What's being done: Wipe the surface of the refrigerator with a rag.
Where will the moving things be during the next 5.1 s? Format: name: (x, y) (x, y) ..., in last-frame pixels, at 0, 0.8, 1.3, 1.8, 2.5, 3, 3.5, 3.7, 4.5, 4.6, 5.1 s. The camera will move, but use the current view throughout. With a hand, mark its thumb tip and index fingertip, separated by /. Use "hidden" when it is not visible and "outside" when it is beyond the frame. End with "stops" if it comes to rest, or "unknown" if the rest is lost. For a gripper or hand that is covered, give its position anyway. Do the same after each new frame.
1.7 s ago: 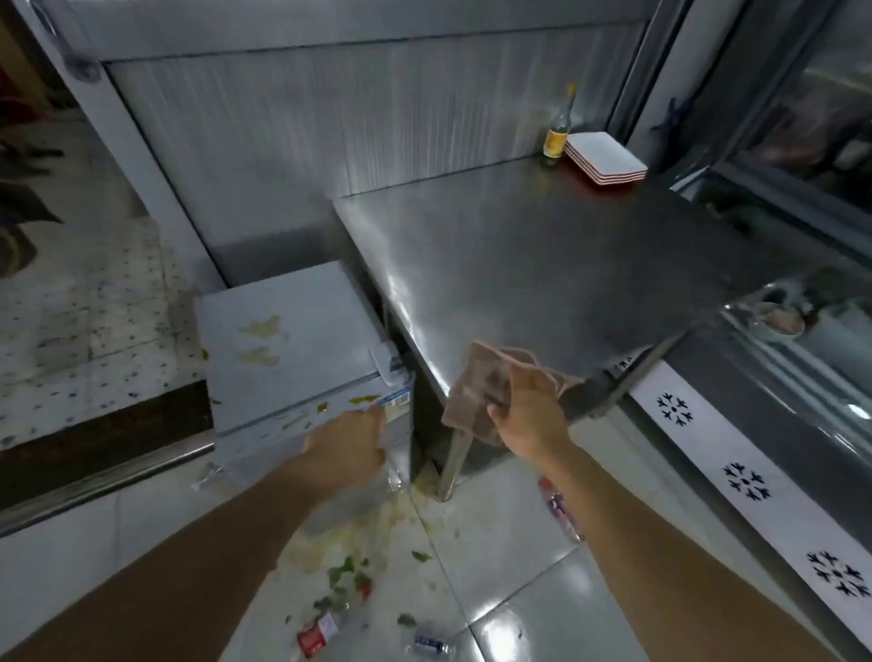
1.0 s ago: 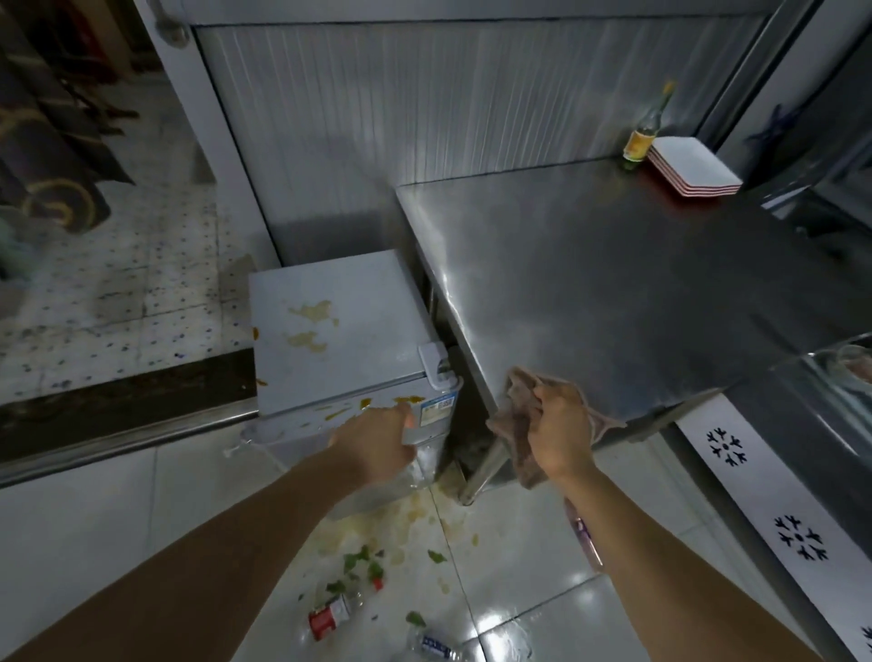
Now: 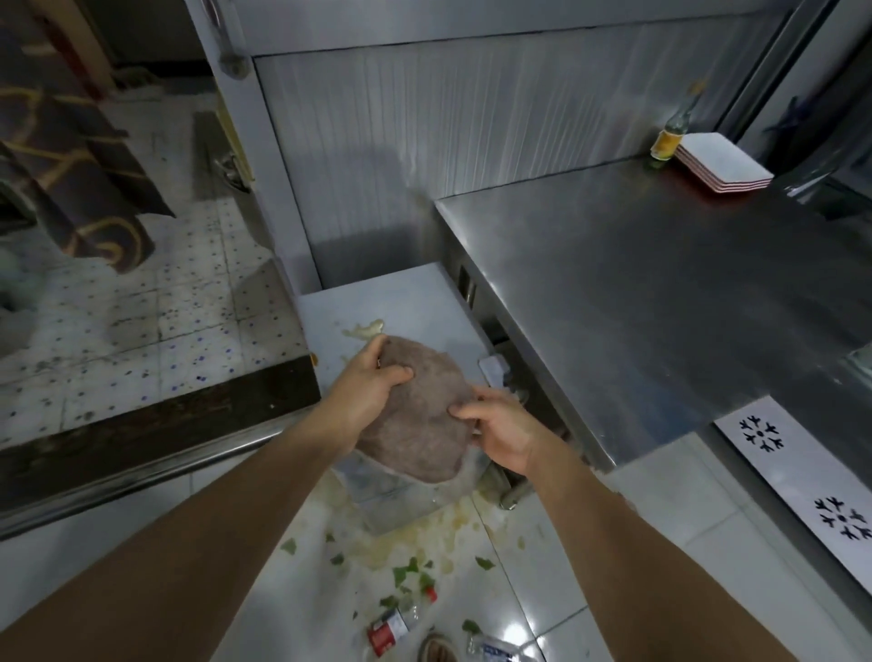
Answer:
brown cleaning rag: (420, 410) (459, 383) (439, 397) (454, 396) (422, 415) (349, 400) (344, 396) (341, 364) (449, 340) (446, 337) (424, 314)
left hand: (410, 366)/(411, 343) (410, 396)/(418, 370) (382, 395)/(401, 385) (344, 419)/(369, 404) (327, 415)/(347, 387) (282, 390)/(301, 366) (285, 371)/(300, 345) (289, 362)/(301, 341) (353, 355)/(373, 335) (353, 352)/(373, 334) (344, 356)/(363, 343)
right hand: (448, 416)/(433, 397) (464, 384)/(466, 351) (425, 393)/(442, 367) (444, 389)/(467, 366) (413, 407)/(439, 384) (322, 405)/(346, 361) (315, 390)/(336, 355) (314, 360)/(328, 328) (435, 327)/(457, 305) (426, 324)/(451, 302) (404, 304)/(421, 280)

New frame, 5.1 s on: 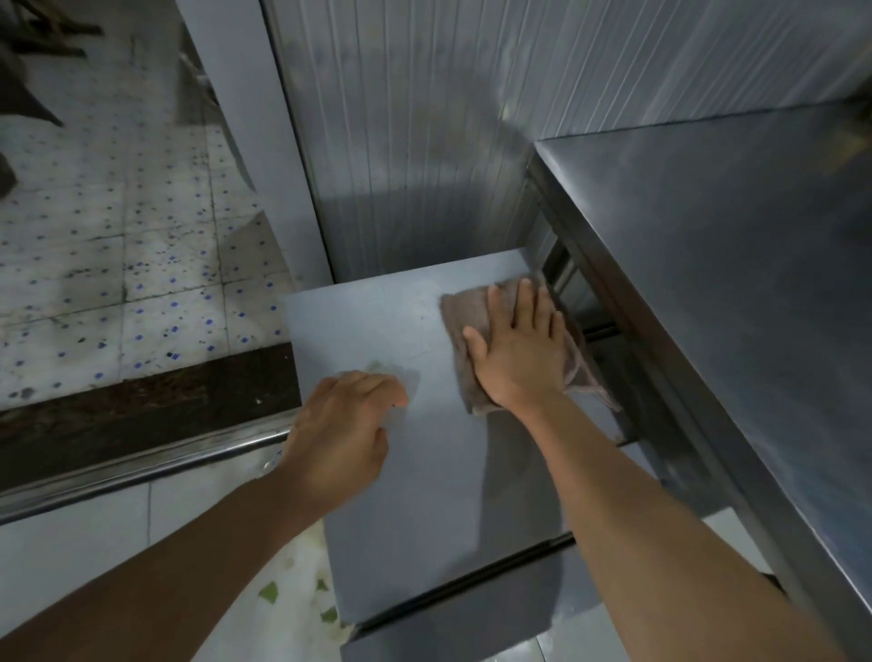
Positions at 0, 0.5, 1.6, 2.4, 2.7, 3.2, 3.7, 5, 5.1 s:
brown cleaning rag: (501, 341) (507, 333) (502, 314) (334, 333) (340, 448) (333, 342) (502, 334) (442, 547) (411, 574)
left hand: (364, 425)/(400, 397) (350, 451)/(367, 417) (360, 439)/(364, 397) (245, 483)/(261, 438) (222, 494)/(240, 449) (244, 440)/(263, 389) (309, 419)/(326, 374) (323, 517)/(357, 456) (336, 533)/(352, 464)
right hand: (471, 324)/(499, 281) (493, 320)/(508, 278) (478, 304)/(489, 261) (280, 347)/(270, 298) (296, 497)/(294, 418) (288, 355)/(291, 293) (475, 317)/(498, 276) (388, 571)/(421, 495) (336, 609)/(373, 523)

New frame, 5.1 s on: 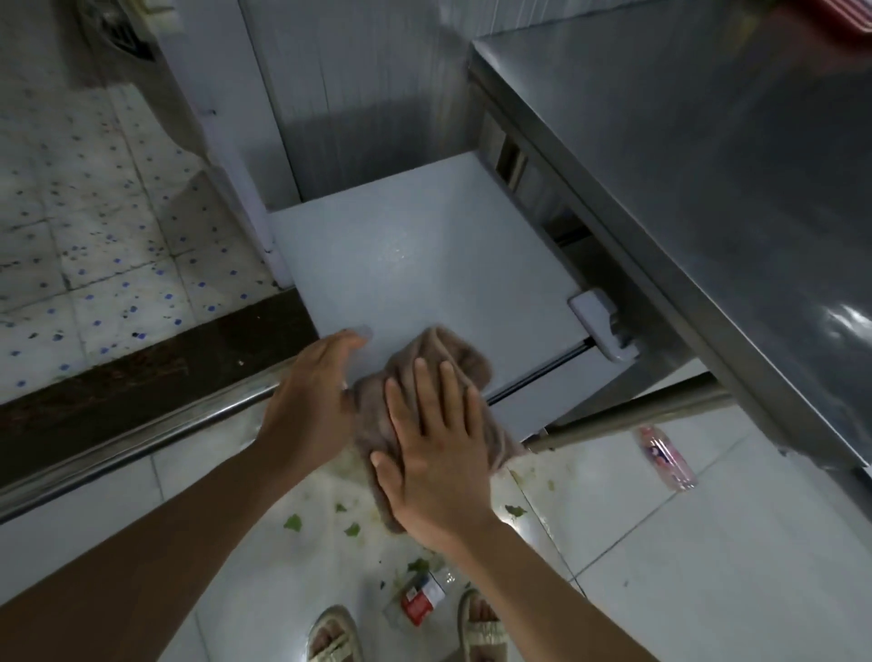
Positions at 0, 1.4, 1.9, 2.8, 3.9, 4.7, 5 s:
brown cleaning rag: (429, 410) (559, 392) (422, 477) (571, 393) (513, 432) (488, 440) (477, 451)
left hand: (362, 388)/(364, 336) (411, 550)/(408, 482) (372, 615)/(360, 559) (454, 491)/(436, 463) (405, 496)/(416, 478) (394, 511)/(398, 488) (403, 524)/(403, 503)
right hand: (375, 442)/(390, 381) (550, 437)/(540, 377) (442, 495)/(388, 476) (572, 400)/(588, 373) (475, 447)/(502, 435) (477, 450)/(486, 440) (460, 459)/(459, 456)

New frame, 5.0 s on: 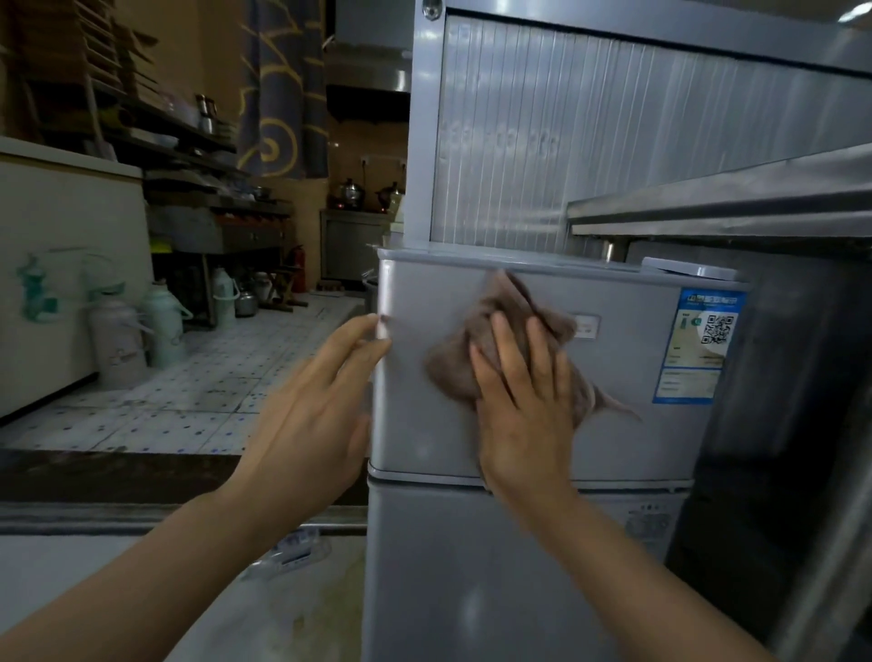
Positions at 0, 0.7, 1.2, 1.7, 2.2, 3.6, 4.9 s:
brown cleaning rag: (504, 355) (413, 416) (434, 450) (558, 376) (683, 367) (577, 478) (571, 512)
left hand: (371, 414)/(388, 342) (301, 462)/(308, 387) (315, 468)/(323, 401) (390, 437)/(373, 391) (389, 435)/(379, 428) (384, 473)/(381, 457) (341, 545)/(339, 492)
right hand: (481, 389)/(477, 329) (390, 465)/(363, 431) (426, 494)/(379, 451) (519, 412)/(539, 351) (641, 372)/(701, 333) (505, 473)/(565, 438) (547, 535)/(545, 493)

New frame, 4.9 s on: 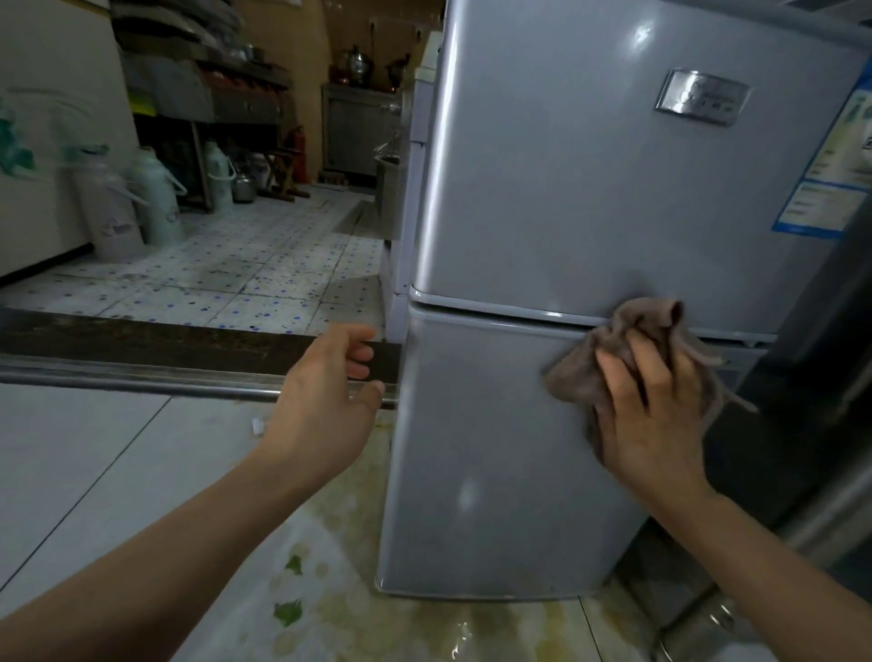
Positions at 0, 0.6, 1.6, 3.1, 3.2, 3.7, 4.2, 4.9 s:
brown cleaning rag: (634, 362) (645, 359) (696, 397) (432, 447) (426, 489) (487, 435) (532, 475) (616, 460)
left hand: (377, 377)/(374, 323) (427, 366)/(411, 322) (413, 407)/(400, 384) (319, 477)/(326, 439) (322, 483)/(329, 445) (389, 491)/(380, 446) (409, 478)/(392, 465) (408, 479)/(391, 467)
right hand: (598, 387)/(608, 339) (621, 367)/(634, 329) (621, 374)/(700, 344) (407, 480)/(393, 451) (413, 531)/(386, 492) (474, 451)/(448, 421) (531, 507)/(491, 472) (589, 487)/(597, 435)

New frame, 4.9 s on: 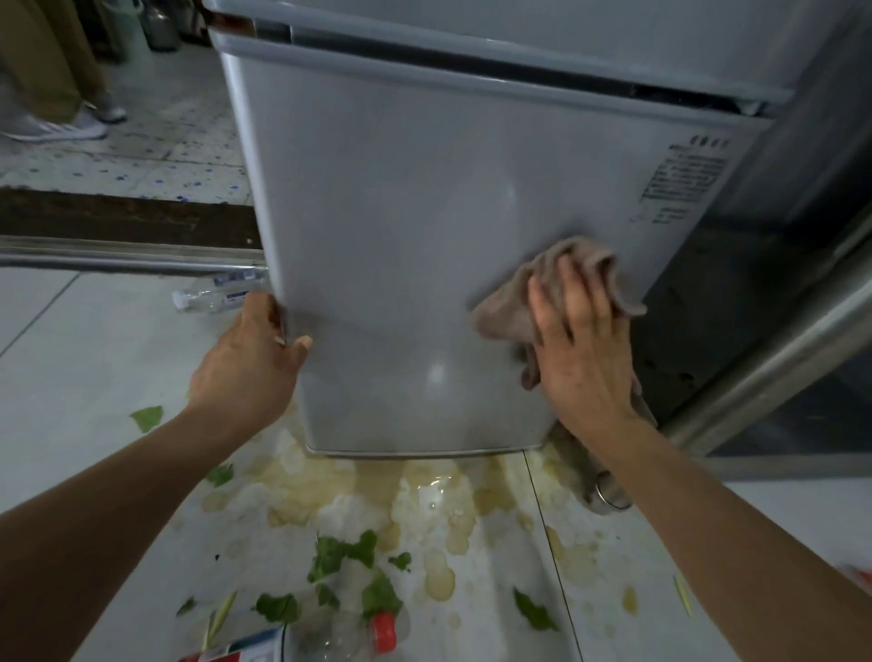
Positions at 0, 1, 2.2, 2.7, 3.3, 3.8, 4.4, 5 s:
brown cleaning rag: (559, 303) (576, 341) (555, 368) (485, 349) (401, 359) (315, 318) (348, 432) (449, 439)
left hand: (308, 333)/(284, 319) (309, 332)/(285, 313) (307, 384)/(293, 351) (297, 393)/(293, 358) (279, 424)/(286, 369) (232, 426)/(241, 390) (205, 451)/(228, 430) (290, 434)/(291, 388)
right hand: (529, 339)/(535, 270) (562, 327)/(625, 330) (537, 388)/(532, 361) (473, 358)/(455, 345) (394, 357)/(372, 346) (315, 337)/(277, 308) (330, 475)/(310, 456) (452, 468)/(420, 449)

